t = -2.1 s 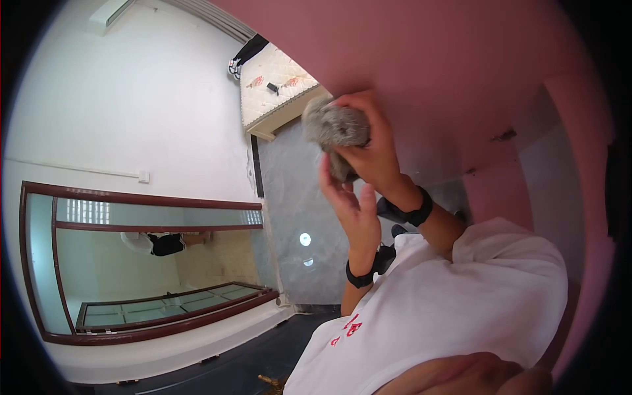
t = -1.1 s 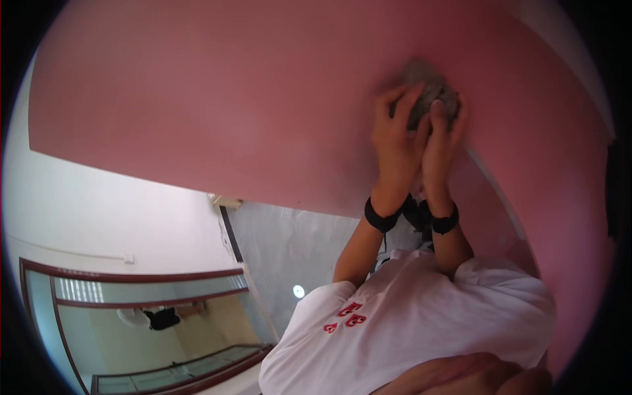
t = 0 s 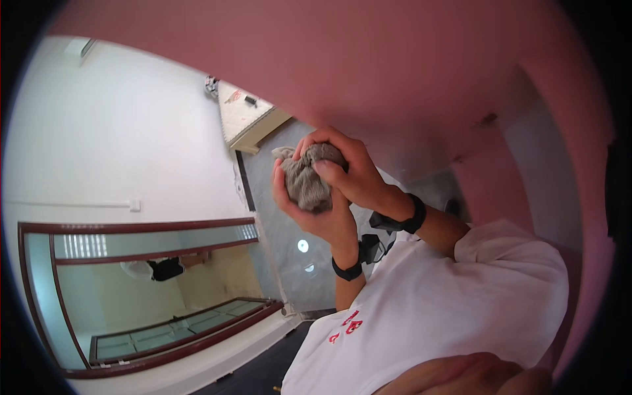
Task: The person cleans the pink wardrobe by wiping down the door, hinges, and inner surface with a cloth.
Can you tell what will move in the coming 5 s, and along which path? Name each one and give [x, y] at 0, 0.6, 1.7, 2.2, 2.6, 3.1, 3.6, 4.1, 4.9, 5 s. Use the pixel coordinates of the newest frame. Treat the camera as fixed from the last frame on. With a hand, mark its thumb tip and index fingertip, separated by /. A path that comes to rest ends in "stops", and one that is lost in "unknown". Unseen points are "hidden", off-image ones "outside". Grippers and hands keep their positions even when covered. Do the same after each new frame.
grey cleaning cloth: [310, 178] [542, 92] [315, 138] [393, 154] [510, 116] [469, 190] [450, 191] [446, 180] [377, 207] [375, 207]
left hand: [334, 164]/[276, 162] [526, 113]/[520, 53] [331, 160]/[291, 153] [427, 159]/[324, 127] [532, 130]/[530, 89] [472, 208]/[471, 166] [461, 220]/[427, 163] [450, 200]/[428, 150] [397, 225]/[355, 178] [394, 221]/[353, 178]
right hand: [317, 160]/[305, 146] [549, 91]/[546, 72] [316, 130]/[314, 116] [428, 146]/[403, 119] [535, 130]/[509, 93] [480, 171]/[460, 153] [462, 195]/[456, 154] [450, 191]/[443, 155] [382, 216]/[372, 185] [380, 217]/[370, 183]

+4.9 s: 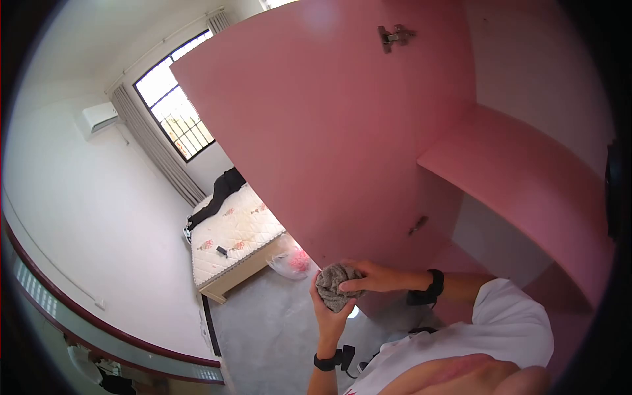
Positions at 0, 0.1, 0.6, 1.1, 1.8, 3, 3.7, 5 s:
grey cleaning cloth: [338, 285] [336, 286] [336, 280] [320, 269] [327, 251] [366, 70] [370, 95] [380, 144]
left hand: [357, 296]/[318, 270] [354, 295]/[316, 271] [352, 286]/[311, 267] [334, 277]/[309, 261] [344, 246]/[307, 239] [366, 63]/[387, 34] [375, 98]/[389, 76] [388, 153]/[392, 134]
right hand: [341, 285]/[331, 271] [341, 287]/[329, 268] [357, 276]/[330, 262] [350, 265]/[327, 243] [345, 253]/[321, 246] [409, 54]/[390, 52] [394, 84]/[392, 91] [406, 72]/[398, 75]

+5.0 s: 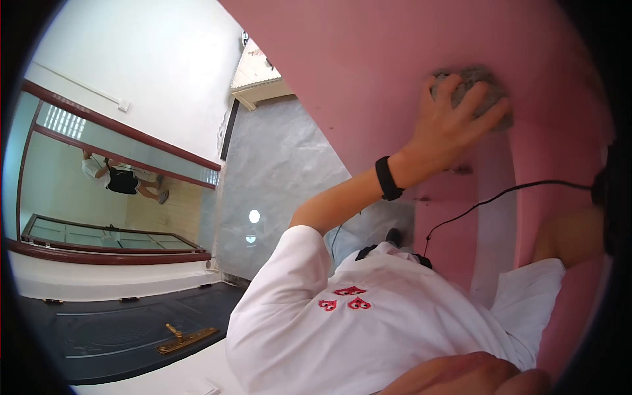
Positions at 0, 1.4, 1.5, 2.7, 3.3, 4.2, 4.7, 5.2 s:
grey cleaning cloth: [474, 96] [305, 105] [325, 106] [313, 88] [375, 38] [369, 59] [288, 86] [306, 88]
left hand: [475, 116]/[500, 104] [332, 113]/[303, 81] [352, 119]/[314, 85] [336, 102]/[312, 78] [390, 64]/[352, 31] [318, 132]/[315, 129] [262, 143]/[262, 143] [237, 142]/[238, 144]

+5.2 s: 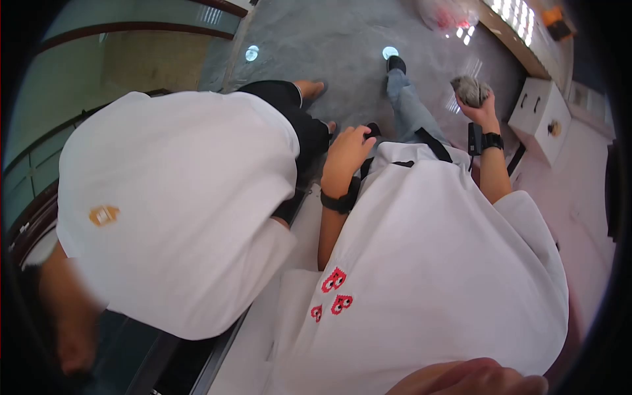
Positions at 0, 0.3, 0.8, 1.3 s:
grey cleaning cloth: [471, 92] [473, 67] outside outside
left hand: [373, 138]/[367, 128] [343, 90]/[339, 92] [334, 131]/[340, 142] [282, 94]/[288, 99]
right hand: [481, 82]/[467, 74] [478, 57]/[466, 55] outside outside

